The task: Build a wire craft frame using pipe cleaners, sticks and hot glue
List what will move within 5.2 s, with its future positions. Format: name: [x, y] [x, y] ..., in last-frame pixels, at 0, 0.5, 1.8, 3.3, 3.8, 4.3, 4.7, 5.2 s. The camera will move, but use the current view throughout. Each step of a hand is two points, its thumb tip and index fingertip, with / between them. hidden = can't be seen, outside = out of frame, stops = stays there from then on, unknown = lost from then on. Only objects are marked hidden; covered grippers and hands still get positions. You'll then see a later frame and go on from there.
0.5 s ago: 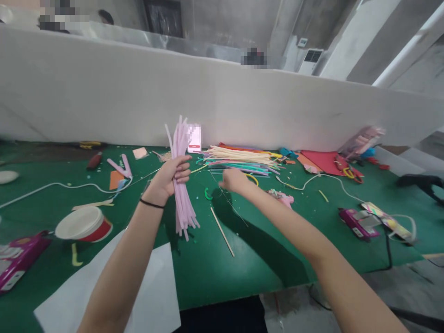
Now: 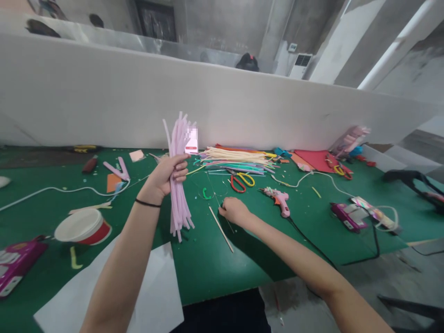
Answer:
bundle of lilac pipe cleaners: [178, 178] [199, 199] [178, 207] [180, 213] stops
looped wire frame with stem: [221, 205] [220, 205] [262, 208] [232, 175] [221, 167] [221, 171] stops
pink hot glue gun: [279, 198] [279, 198] [279, 198] [279, 198] [279, 198] [279, 198] [278, 195] [297, 188]
left hand: [192, 158]/[190, 159] [213, 187]/[208, 178] [199, 187]/[194, 176] [229, 202]/[226, 201] [219, 199]/[217, 198] [219, 200]/[218, 200] [219, 198]/[219, 199] [219, 197]/[218, 198]
right hand: [222, 208]/[225, 209] [223, 208]/[221, 205] [278, 252]/[273, 249] [228, 230]/[226, 220] unknown

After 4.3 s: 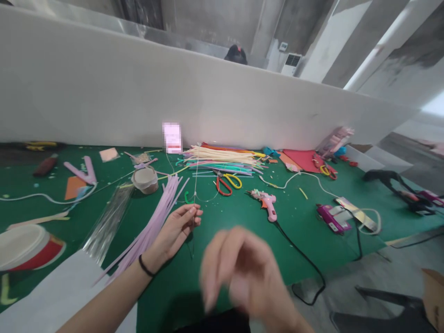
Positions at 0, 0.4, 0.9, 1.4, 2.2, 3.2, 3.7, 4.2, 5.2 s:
looped wire frame with stem: [196, 179] [200, 178] [202, 179] [194, 167] [202, 168] stops
pink hot glue gun: [266, 202] [265, 198] [284, 193] [230, 199] [229, 206] stops
left hand: [198, 210]/[197, 208] [197, 208]/[198, 208] [197, 206]/[197, 207] [188, 200]/[189, 188] [190, 205]/[192, 192] [191, 205]/[193, 192] [191, 205]/[193, 192] [189, 203]/[189, 205] [192, 206]/[190, 210]
right hand: [235, 254]/[229, 249] [264, 201]/[277, 202] [275, 198]/[286, 199] [217, 204]/[223, 212] [213, 211]/[220, 224] [213, 212]/[220, 224] [213, 212]/[220, 226] [215, 212]/[221, 227] [220, 214]/[223, 229]

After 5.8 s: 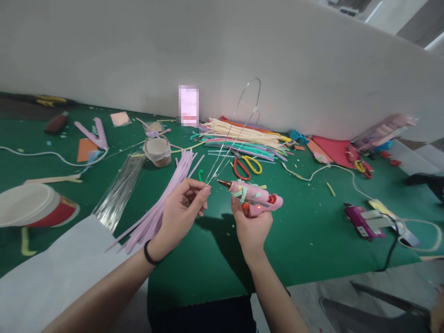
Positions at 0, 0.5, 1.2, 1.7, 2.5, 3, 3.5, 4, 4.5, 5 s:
looped wire frame with stem: [227, 148] [227, 149] [227, 149] [226, 194] [232, 203] stops
pink hot glue gun: [255, 197] [256, 195] [253, 194] [305, 198] [227, 173] [145, 178] [155, 181] [176, 187] [194, 190] [203, 191]
long translucent glue stick: hidden hidden hidden [224, 155] [227, 155] [228, 156] [275, 84] [309, 197] [312, 210] [317, 207]
left hand: [210, 189]/[208, 192] [210, 190]/[208, 192] [209, 190]/[207, 192] [227, 203]/[223, 208] [229, 201]/[225, 211] [160, 207]/[167, 222] [167, 208]/[175, 209] [178, 212]/[187, 216] [192, 213]/[199, 217] [199, 217]/[206, 221]
right hand: [235, 202]/[242, 218] [243, 202]/[242, 217] [244, 201]/[238, 208] [279, 199]/[280, 212] unknown

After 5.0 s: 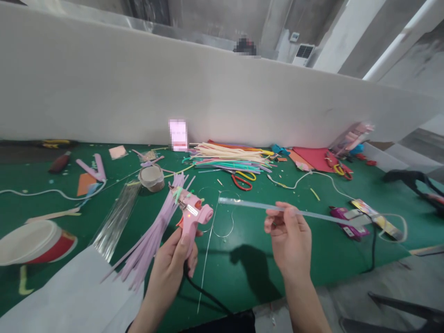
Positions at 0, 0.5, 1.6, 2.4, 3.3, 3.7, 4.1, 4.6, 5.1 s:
pink hot glue gun: [191, 209] [189, 211] [184, 210] [183, 215] [184, 217] [204, 216] [235, 206] [241, 194] [244, 195]
long translucent glue stick: [286, 211] [284, 226] [279, 263] [300, 253] [290, 249] [272, 260] [292, 249] [288, 209] [299, 214]
left hand: [188, 232]/[196, 236] [185, 233]/[196, 240] [185, 234]/[195, 236] [191, 245]/[197, 240] [194, 249]/[196, 252] [208, 244]/[213, 251] [212, 248]/[209, 248] [202, 244]/[199, 248] [198, 243]/[204, 248]
right hand: [289, 209]/[278, 205] [275, 224]/[266, 220] [268, 260]/[266, 248] [279, 244]/[272, 241] [274, 242]/[266, 243] [224, 263]/[217, 224] [227, 218]/[221, 210] [231, 203]/[231, 212] [236, 200]/[235, 210]

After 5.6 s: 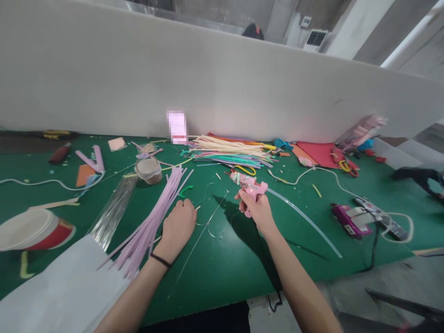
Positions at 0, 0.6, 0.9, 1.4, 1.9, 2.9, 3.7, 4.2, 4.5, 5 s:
looped wire frame with stem: [212, 216] [222, 201] [221, 201] [228, 195] [194, 173] [192, 170] [205, 173] stops
pink hot glue gun: [250, 186] [257, 180] [257, 180] [269, 177] [242, 198] [252, 192] [234, 201] stops
long translucent glue stick: [307, 219] [313, 222] [307, 216] [316, 217] [289, 213] [295, 226] [278, 212] stops
left hand: [195, 208]/[191, 211] [199, 195]/[193, 198] [197, 195]/[193, 198] [200, 215]/[199, 222] [191, 191]/[190, 195] [190, 192]/[189, 196] [198, 199]/[197, 204] stops
right hand: [240, 190]/[237, 198] [242, 187]/[246, 185] [241, 188]/[246, 186] [257, 179]/[256, 180] [230, 203]/[230, 207] [238, 195]/[239, 204] [219, 209]/[225, 216] [221, 210]/[227, 216] stops

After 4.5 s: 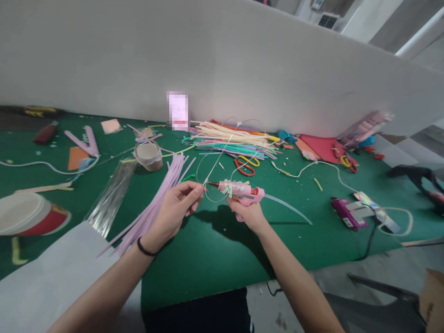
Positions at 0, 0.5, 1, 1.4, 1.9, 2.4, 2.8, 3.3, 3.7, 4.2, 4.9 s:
looped wire frame with stem: [218, 160] [218, 160] [219, 161] [218, 161] [218, 157] [213, 154] [206, 152] [204, 150] [203, 149] [212, 157] [215, 159]
pink hot glue gun: [241, 192] [241, 193] [243, 192] [245, 189] [251, 190] [257, 188] [279, 182] [278, 176] [284, 177] [238, 200] [234, 202]
long translucent glue stick: [289, 205] [288, 206] [289, 207] [293, 210] [298, 213] [301, 213] [315, 223] [302, 249] [298, 251] [286, 263] [283, 260]
left hand: [206, 188]/[204, 194] [206, 188]/[204, 193] [206, 189]/[205, 194] [205, 188]/[205, 194] [202, 187]/[204, 192] [198, 184]/[201, 190] [194, 182]/[197, 188] [192, 183]/[194, 188] [192, 183]/[194, 187] [199, 187]/[198, 191] [201, 189]/[199, 193]
right hand: [227, 201]/[233, 206] [229, 202]/[235, 207] [229, 201]/[237, 207] [230, 197]/[236, 204] [234, 195]/[237, 200] [242, 195]/[243, 202] [265, 181]/[265, 190] [266, 176]/[272, 178] [272, 176]/[266, 182] [223, 209]/[225, 205] [220, 210]/[225, 209]

